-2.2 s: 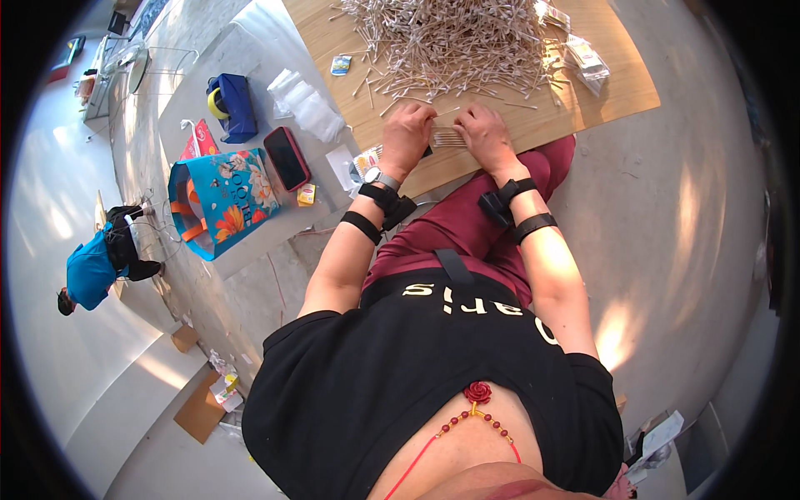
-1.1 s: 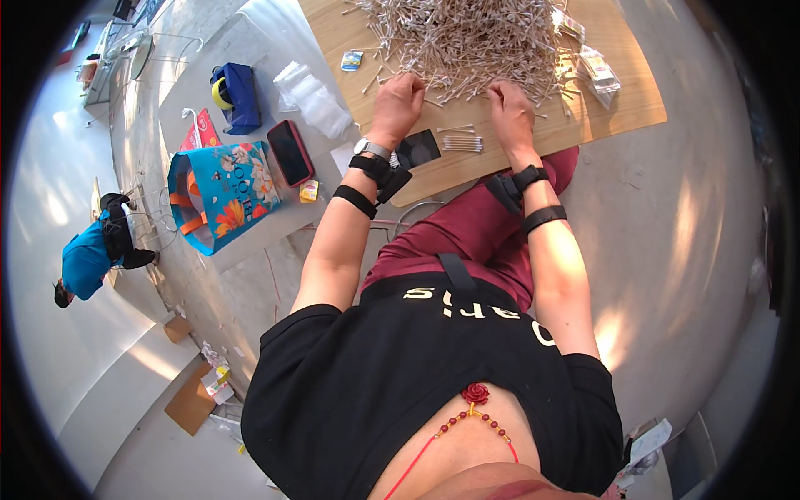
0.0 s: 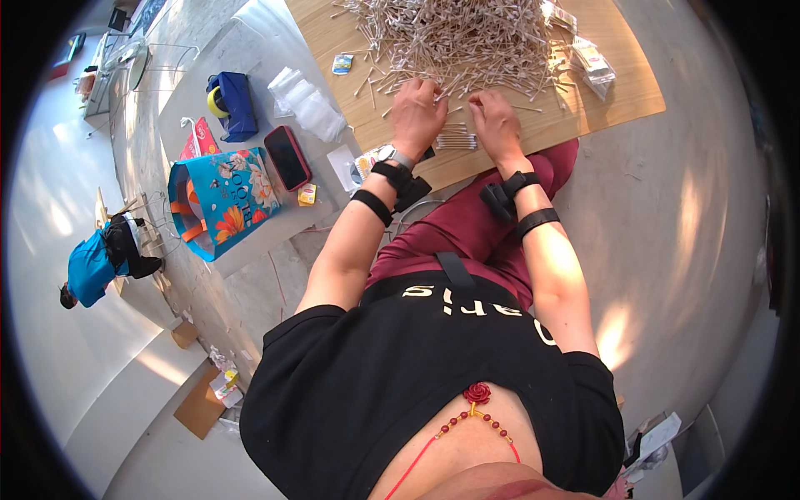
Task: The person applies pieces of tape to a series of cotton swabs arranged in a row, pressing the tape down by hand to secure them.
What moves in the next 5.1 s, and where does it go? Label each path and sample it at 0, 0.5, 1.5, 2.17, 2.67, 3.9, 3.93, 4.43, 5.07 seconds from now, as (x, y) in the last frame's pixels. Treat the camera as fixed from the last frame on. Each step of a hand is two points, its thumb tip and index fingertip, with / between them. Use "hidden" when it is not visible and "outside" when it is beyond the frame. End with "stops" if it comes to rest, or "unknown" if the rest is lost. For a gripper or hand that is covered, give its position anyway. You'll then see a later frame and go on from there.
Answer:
left hand: (444, 99)/(437, 96) (441, 89)/(435, 87) (439, 116)/(441, 113) (423, 104)/(423, 98) (425, 94)/(419, 90) (431, 120)/(427, 114) (432, 122)/(428, 114) (444, 134)/(440, 127) (442, 129)/(438, 125)
right hand: (471, 106)/(471, 101) (474, 98)/(475, 92) (469, 82)/(462, 77) (464, 87)/(460, 81) (454, 115)/(454, 112) (480, 126)/(479, 119) (480, 126)/(480, 119) (461, 136)/(461, 129) (462, 133)/(460, 130)

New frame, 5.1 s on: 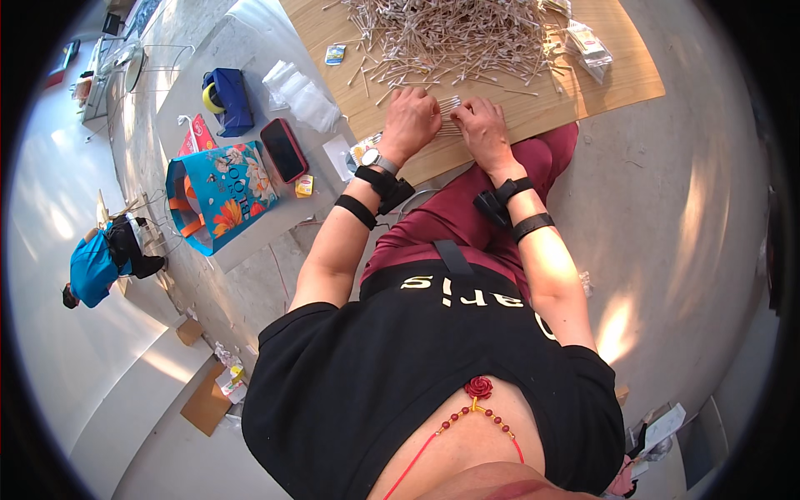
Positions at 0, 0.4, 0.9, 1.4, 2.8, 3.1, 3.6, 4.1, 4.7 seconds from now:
left hand: (437, 115)/(433, 112) (440, 115)/(437, 112) (438, 119)/(433, 116) (439, 114)/(431, 93) (449, 138)/(417, 101) stops
right hand: (458, 119)/(456, 116) (458, 119)/(456, 117) (458, 120)/(456, 117) (471, 115)/(471, 107) unknown

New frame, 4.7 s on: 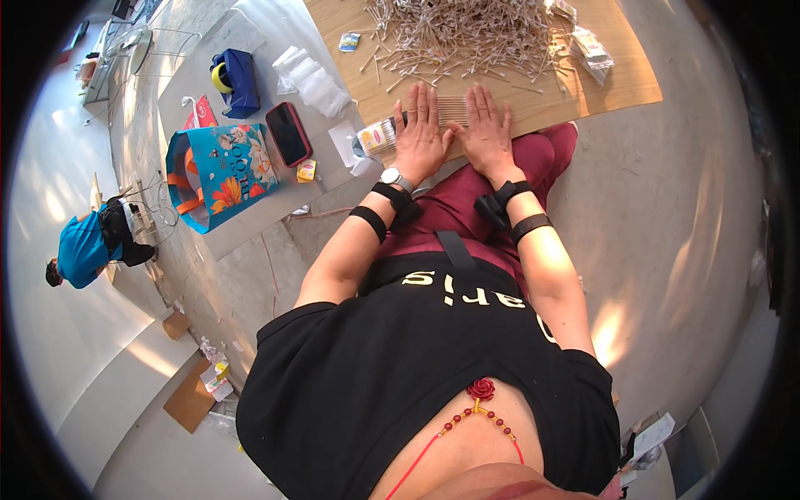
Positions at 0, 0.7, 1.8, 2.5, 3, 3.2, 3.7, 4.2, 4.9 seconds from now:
bunch of aligned cotton swabs: (451, 109) (448, 110) (445, 114) (444, 114) (443, 115) (441, 114) (420, 120) (400, 127) (398, 129)
left hand: (452, 132)/(430, 92) (453, 127)/(443, 93) (442, 136)/(423, 98) (453, 137)/(429, 97) (455, 135)/(429, 94) (454, 135)/(429, 95) (389, 150)/(357, 124) (400, 152)/(379, 117) (400, 149)/(385, 120)
right hand: (448, 125)/(470, 89) (433, 133)/(452, 95) (429, 138)/(453, 96) unknown

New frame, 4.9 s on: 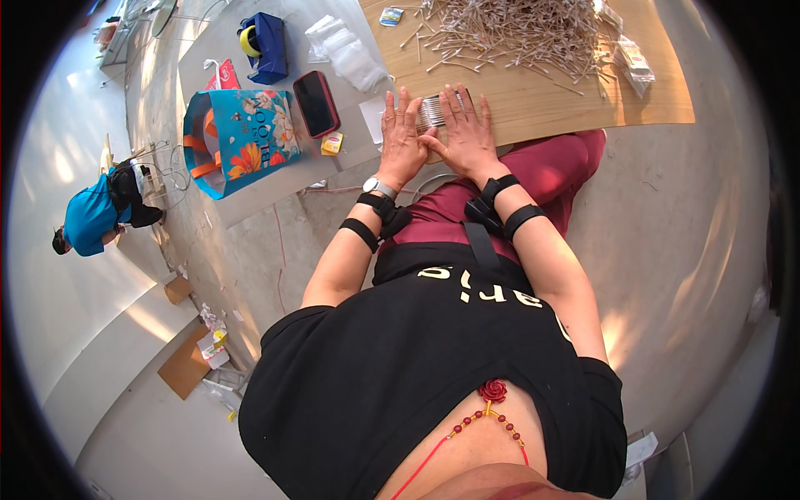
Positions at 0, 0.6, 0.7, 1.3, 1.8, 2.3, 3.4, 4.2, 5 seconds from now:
left hand: (433, 131)/(420, 100) (426, 128)/(409, 94) (425, 126)/(415, 94) (424, 124)/(429, 102) (431, 129)/(408, 97) (425, 127)/(411, 98) (420, 121)/(413, 97) stops

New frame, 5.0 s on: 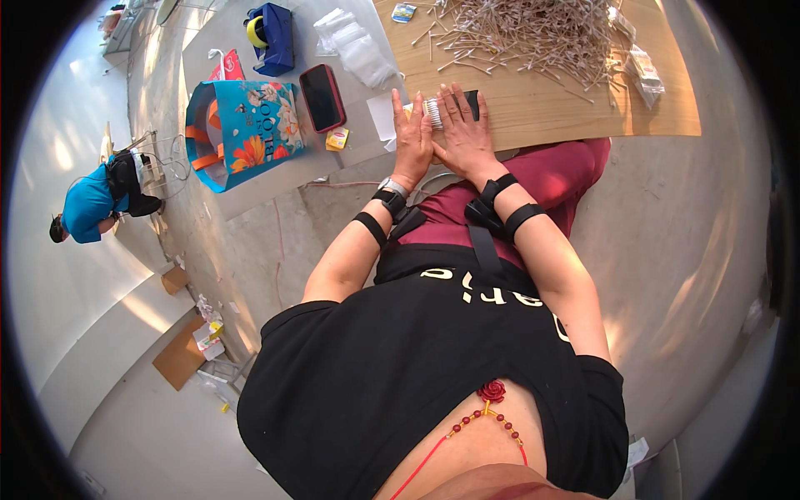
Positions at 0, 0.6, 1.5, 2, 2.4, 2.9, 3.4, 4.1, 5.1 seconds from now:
cotton swab: hidden hidden hidden hidden hidden (504, 66) (517, 105) (516, 115) (516, 115)
cotton swab: hidden hidden hidden hidden hidden hidden hidden (516, 95) (512, 114)
cotton swab: hidden hidden hidden hidden hidden hidden hidden (493, 78) (506, 93)
left hand: (428, 118)/(421, 96) (427, 118)/(418, 95) (461, 89)/(465, 70) (463, 59)/(461, 53) (466, 71)/(462, 70) (489, 74)/(482, 70) (495, 110)/(491, 106) (483, 82)/(481, 75) (525, 78)/(519, 71)
right hand: (428, 141)/(440, 95) (430, 146)/(438, 98) (499, 113)/(505, 90) (518, 113)/(522, 97) (519, 114)/(522, 97) (525, 65)/(522, 55) (531, 62)/(530, 57) (522, 100)/(524, 94) (530, 105)/(533, 98)

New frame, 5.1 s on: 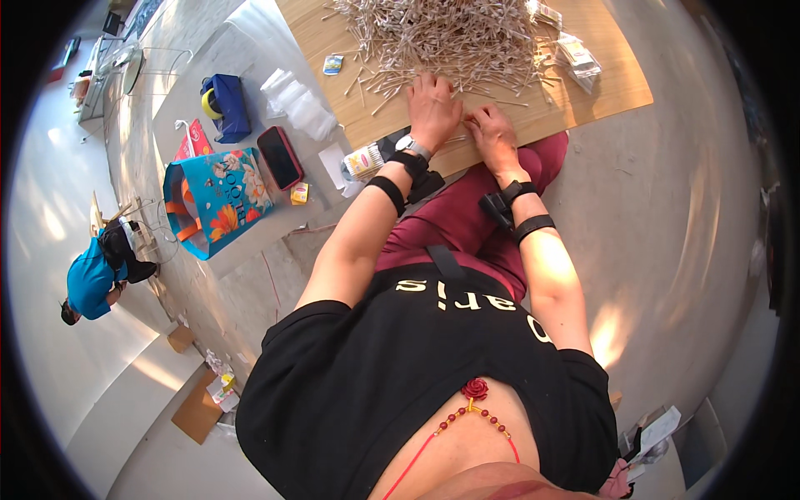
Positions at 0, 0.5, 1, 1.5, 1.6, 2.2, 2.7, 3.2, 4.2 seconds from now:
left hand: (457, 99)/(451, 94) (429, 113)/(422, 110) (437, 122)/(437, 117) (435, 85)/(440, 80) (426, 82)/(429, 78) (390, 96)/(389, 92) (436, 114)/(435, 108) (416, 117)/(415, 110) (417, 109)/(418, 105)
right hand: (468, 124)/(469, 117) (462, 127)/(464, 121) (467, 106)/(466, 99) (456, 85)/(451, 81) (454, 86)/(450, 81) (450, 88)/(442, 81) (465, 103)/(468, 98) (464, 113)/(464, 107) (453, 98)/(456, 93)

